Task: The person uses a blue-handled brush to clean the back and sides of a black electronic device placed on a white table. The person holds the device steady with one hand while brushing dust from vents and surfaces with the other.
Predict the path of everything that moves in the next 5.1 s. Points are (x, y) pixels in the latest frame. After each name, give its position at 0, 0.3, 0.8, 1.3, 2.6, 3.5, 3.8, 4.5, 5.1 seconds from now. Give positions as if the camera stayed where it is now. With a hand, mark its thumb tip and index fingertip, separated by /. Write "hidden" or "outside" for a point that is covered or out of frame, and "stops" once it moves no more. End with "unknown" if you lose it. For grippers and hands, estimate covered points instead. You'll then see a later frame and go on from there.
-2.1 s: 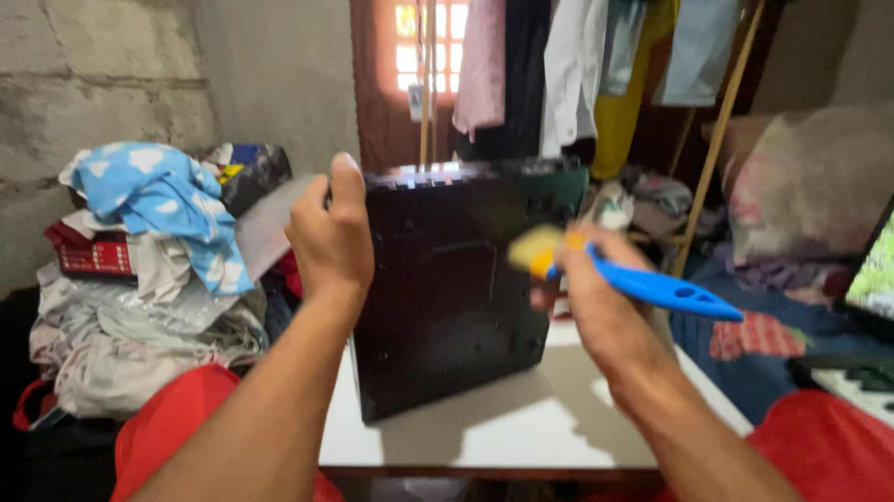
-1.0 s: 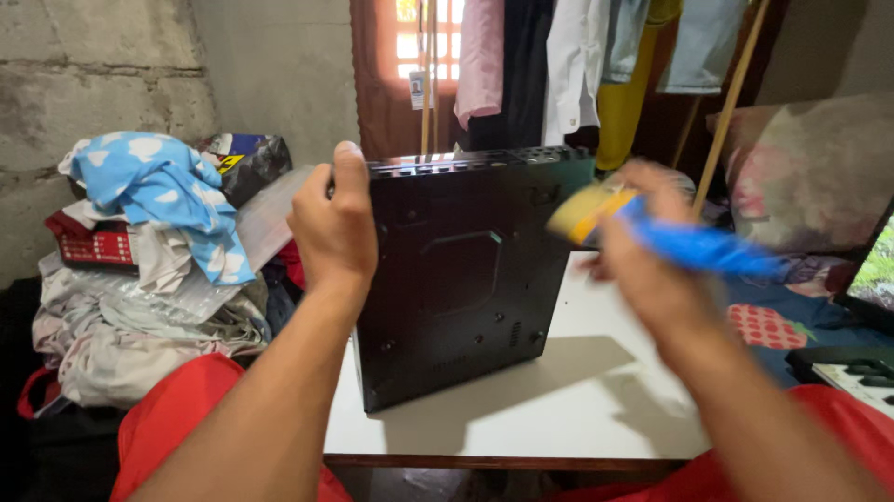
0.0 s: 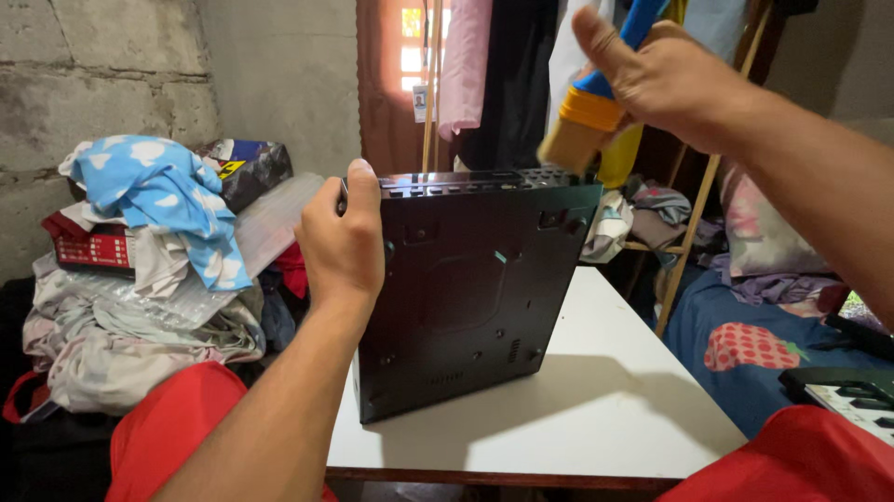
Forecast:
blue-handled paintbrush: (615, 67) (608, 86) (596, 82) (597, 64) (588, 86) (421, 59) (489, 81) (515, 82) (542, 71)
right hand: (589, 38)/(617, 108) (559, 134)/(572, 149) (560, 136)/(567, 123) (546, 95)/(541, 115) (563, 114)/(591, 123) (382, 92)/(397, 127) (469, 133)/(480, 136) (495, 130)/(518, 138) (510, 109)/(539, 102)

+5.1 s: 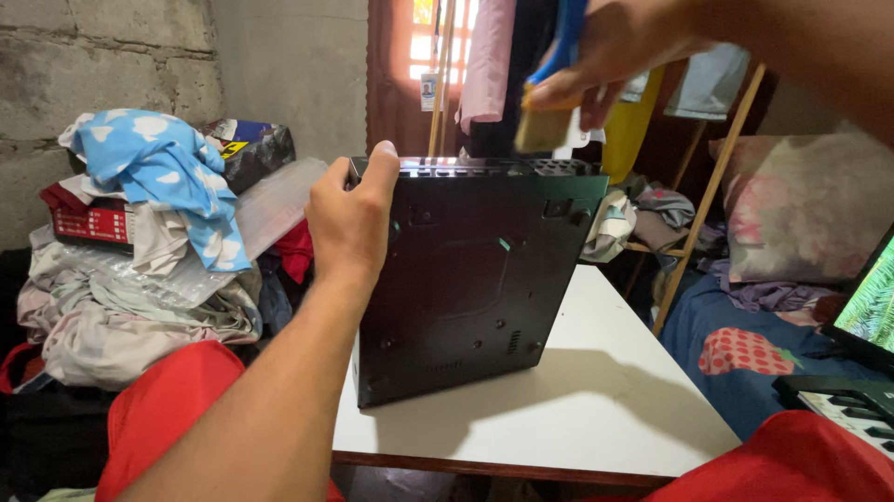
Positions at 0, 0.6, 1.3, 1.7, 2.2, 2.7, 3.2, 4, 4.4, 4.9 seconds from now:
blue-handled paintbrush: (560, 59) (581, 70) (521, 75) (516, 72) (461, 62) (400, 62) (472, 73) (673, 231) (457, 294) (591, 269)
left hand: (383, 144)/(372, 197) (388, 149)/(374, 165) (385, 146)/(374, 163) (382, 146)/(370, 163) (345, 124)/(371, 155) (318, 118)/(360, 163) (339, 122)/(370, 164) (377, 140)/(367, 166) (375, 156)/(375, 177) (376, 152)/(380, 178)
right hand: (526, 96)/(554, 91) (553, 117)/(565, 105) (497, 124)/(507, 94) (486, 126)/(501, 103) (427, 96)/(430, 85) (358, 90)/(373, 115) (432, 90)/(419, 95) (622, 196)/(623, 199) (413, 238)/(413, 214) (559, 221)/(570, 206)

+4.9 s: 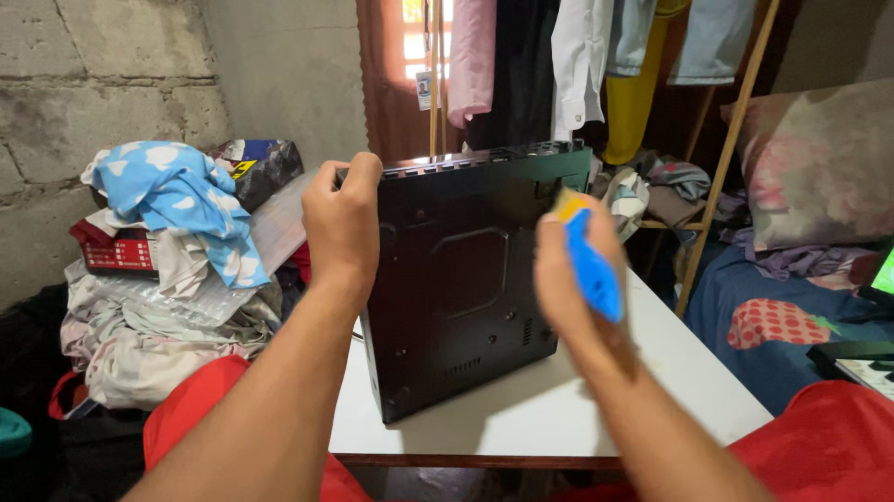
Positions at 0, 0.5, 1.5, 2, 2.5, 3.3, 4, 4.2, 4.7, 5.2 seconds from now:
blue-handled paintbrush: (587, 255) (623, 242) (476, 277) (562, 256) (632, 238) (623, 249) (630, 262) (591, 305) (568, 317) (579, 363)
right hand: (549, 210)/(561, 194) (571, 209)/(573, 209) (441, 265)/(436, 221) (505, 251)/(494, 220) (569, 208)/(575, 186) (594, 228)/(558, 232) (596, 230)/(570, 229) (571, 259)/(546, 281) (559, 307)/(539, 290) (557, 343)/(543, 330)

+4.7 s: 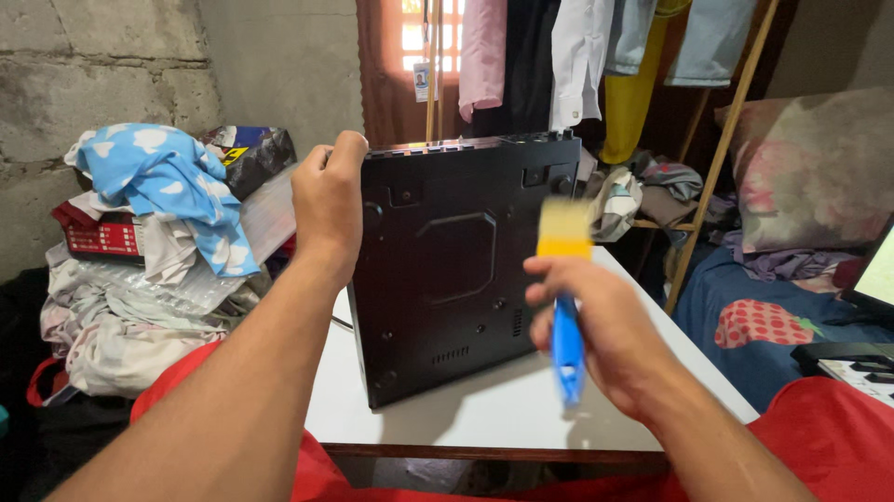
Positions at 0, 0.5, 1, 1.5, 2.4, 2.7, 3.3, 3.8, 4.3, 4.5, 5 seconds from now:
blue-handled paintbrush: (564, 304) (574, 350) (595, 384) (542, 431) (482, 404) (583, 383) (455, 342) (429, 312) (420, 326) (419, 391) (467, 408)
left hand: (352, 140)/(359, 171) (355, 135)/(362, 164) (513, 134)/(445, 141) (477, 174)/(432, 124) (456, 185)/(419, 138) (456, 187)/(420, 141) (431, 114)/(420, 141) (420, 126)/(410, 125) (417, 129)/(406, 130) (417, 130)/(406, 133) (417, 134)/(405, 138)
right hand: (556, 293)/(536, 276) (553, 329)/(539, 317) (577, 374)/(573, 365) (550, 445)/(526, 423) (484, 428)/(475, 388) (556, 389)/(558, 366) (462, 394)/(461, 347) (439, 359)/(433, 328) (414, 357)/(402, 345) (398, 402)/(379, 396) (453, 406)/(443, 399)

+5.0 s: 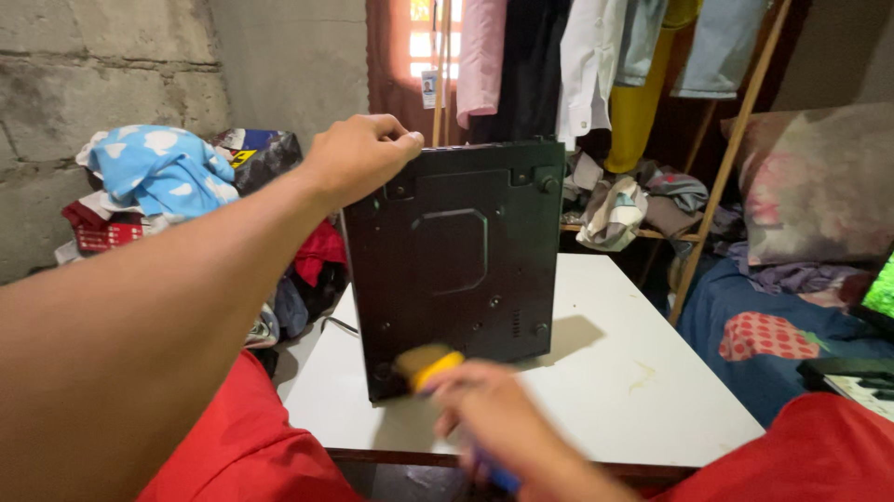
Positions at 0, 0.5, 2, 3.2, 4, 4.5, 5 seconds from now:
blue-handled paintbrush: (461, 407) (423, 406) (447, 425) (446, 417) (462, 393) (471, 351) (483, 430)
right hand: (447, 405)/(438, 399) (426, 425)/(424, 360) (451, 414)/(442, 458) (438, 420)/(431, 434) (462, 403)/(464, 384) (475, 375)/(480, 374) (474, 402)/(485, 457)

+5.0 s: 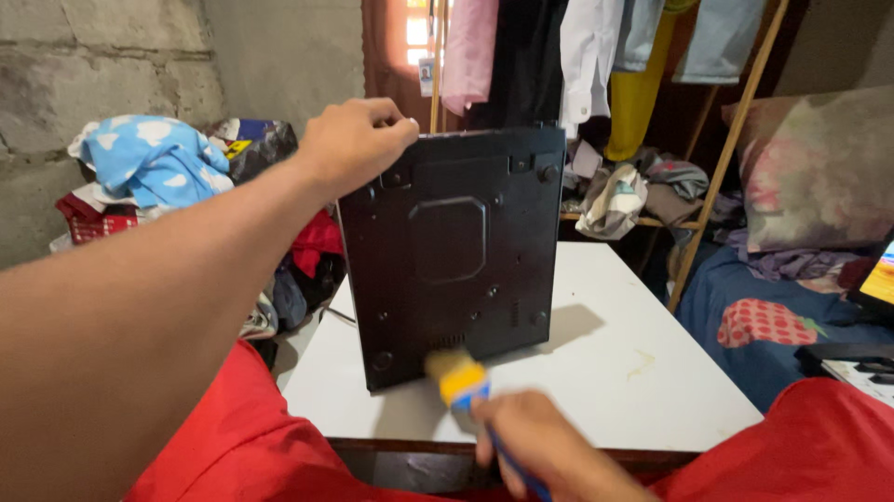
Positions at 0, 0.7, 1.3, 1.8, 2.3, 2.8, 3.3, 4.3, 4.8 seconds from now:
blue-handled paintbrush: (482, 418) (490, 415) (503, 411) (500, 378) (514, 386) (500, 419) (441, 323) (428, 267) (398, 321)
right hand: (472, 391)/(484, 445) (480, 391)/(476, 419) (496, 400)/(497, 421) (502, 376)/(492, 394) (517, 373)/(509, 405) (489, 394)/(499, 447) (461, 333)/(437, 343) (440, 314)/(443, 290) (407, 335)/(403, 323)

